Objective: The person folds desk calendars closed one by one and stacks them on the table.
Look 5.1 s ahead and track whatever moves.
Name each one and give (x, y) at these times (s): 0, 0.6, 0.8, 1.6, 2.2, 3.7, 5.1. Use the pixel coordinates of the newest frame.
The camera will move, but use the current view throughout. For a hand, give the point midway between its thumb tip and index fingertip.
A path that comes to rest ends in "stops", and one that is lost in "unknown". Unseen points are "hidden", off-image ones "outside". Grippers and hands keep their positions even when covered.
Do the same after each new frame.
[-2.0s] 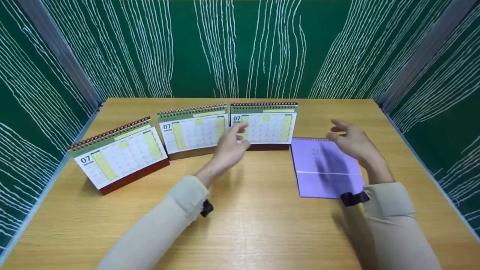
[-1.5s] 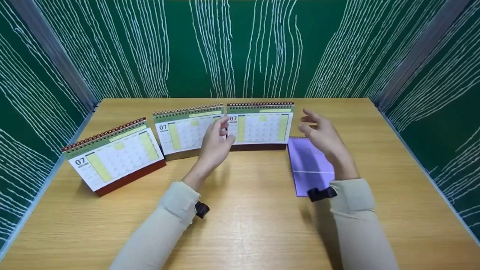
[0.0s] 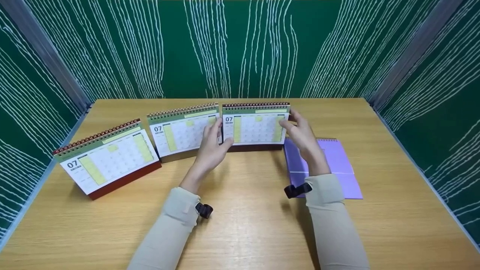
right hand: (292, 112) (293, 111) (291, 111) (295, 107) (297, 99) (303, 98) (306, 103)

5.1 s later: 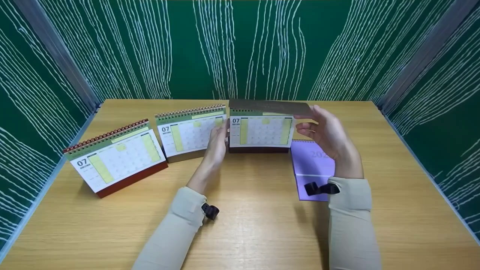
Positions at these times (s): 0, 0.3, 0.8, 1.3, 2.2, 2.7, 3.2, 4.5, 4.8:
right hand: (314, 106) (312, 108) (310, 114) (308, 115) (306, 117) stops

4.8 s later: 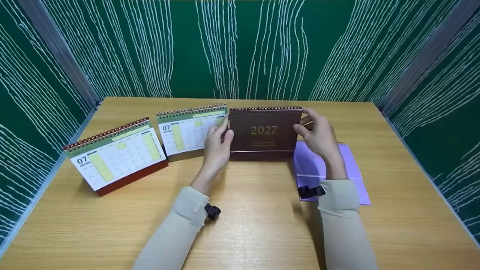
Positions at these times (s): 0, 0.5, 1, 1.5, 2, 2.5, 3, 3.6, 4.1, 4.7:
dark brown 2027 desk calendar: (263, 134) (264, 136) (265, 138) (260, 143) (262, 151) (259, 157) (258, 163) (257, 169) (257, 173) (256, 178)
left hand: (239, 121) (239, 121) (239, 122) (234, 126) (238, 130) (236, 136) (236, 141) (237, 146) (239, 152) (239, 157)
right hand: (305, 116) (307, 115) (308, 117) (303, 121) (304, 131) (301, 136) (298, 140) (295, 145) (294, 152) (293, 156)

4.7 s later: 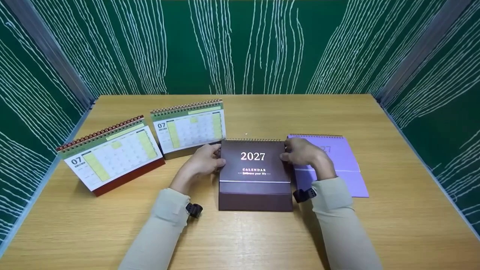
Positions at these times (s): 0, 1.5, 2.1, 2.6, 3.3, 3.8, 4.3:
left hand: (236, 153) (234, 162) (236, 144) (243, 136) (248, 151) (250, 158) (250, 160)
right hand: (291, 150) (289, 153) (285, 136) (275, 136) (274, 152) (268, 158) (267, 162)

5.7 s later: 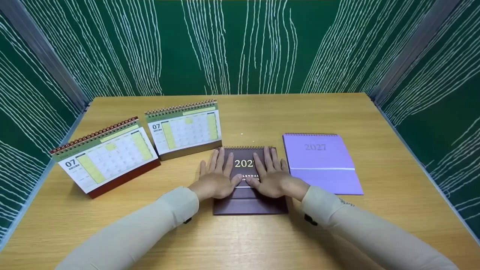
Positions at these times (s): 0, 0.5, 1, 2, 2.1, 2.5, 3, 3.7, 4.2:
left hand: (246, 161) (246, 163) (241, 163) (223, 158) (223, 159) stops
right hand: (260, 163) (261, 166) (268, 160) (290, 156) (291, 155) (289, 157) (285, 156) (285, 157) (280, 159)

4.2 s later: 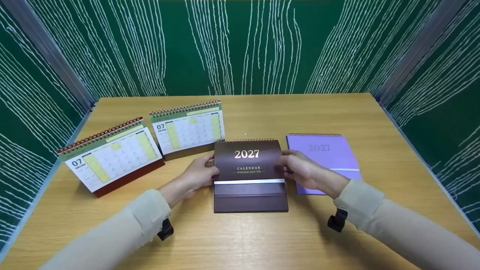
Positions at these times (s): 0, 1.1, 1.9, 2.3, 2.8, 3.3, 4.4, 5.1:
dark brown 2027 desk calendar: (249, 175) (282, 162) (322, 160) (328, 162) (326, 163) stops
left hand: (228, 162) (258, 149) (297, 151) (306, 153) (303, 153) stops
right hand: (283, 159) (318, 141) (357, 141) (363, 144) (360, 144) (359, 143) (358, 146) (359, 147)

